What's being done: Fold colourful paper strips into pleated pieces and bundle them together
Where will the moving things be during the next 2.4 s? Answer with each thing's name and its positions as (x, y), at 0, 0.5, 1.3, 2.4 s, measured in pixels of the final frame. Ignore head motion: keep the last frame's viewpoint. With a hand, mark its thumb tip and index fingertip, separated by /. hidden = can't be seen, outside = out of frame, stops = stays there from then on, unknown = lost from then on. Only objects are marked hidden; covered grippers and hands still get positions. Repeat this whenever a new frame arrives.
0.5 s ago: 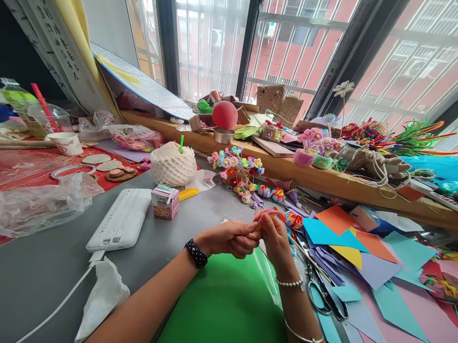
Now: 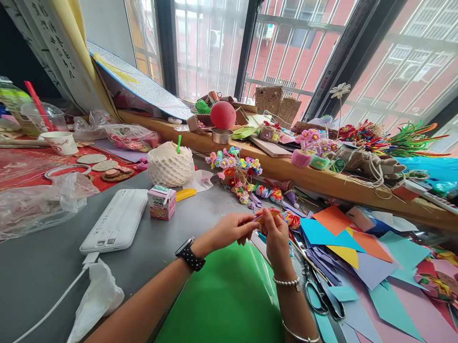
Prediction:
folded yellow paper strip: (265, 217) (261, 226) (258, 224) (256, 222)
right hand: (266, 210)/(257, 216) (268, 218)/(260, 217) (261, 212)/(258, 219) (260, 215)/(261, 204)

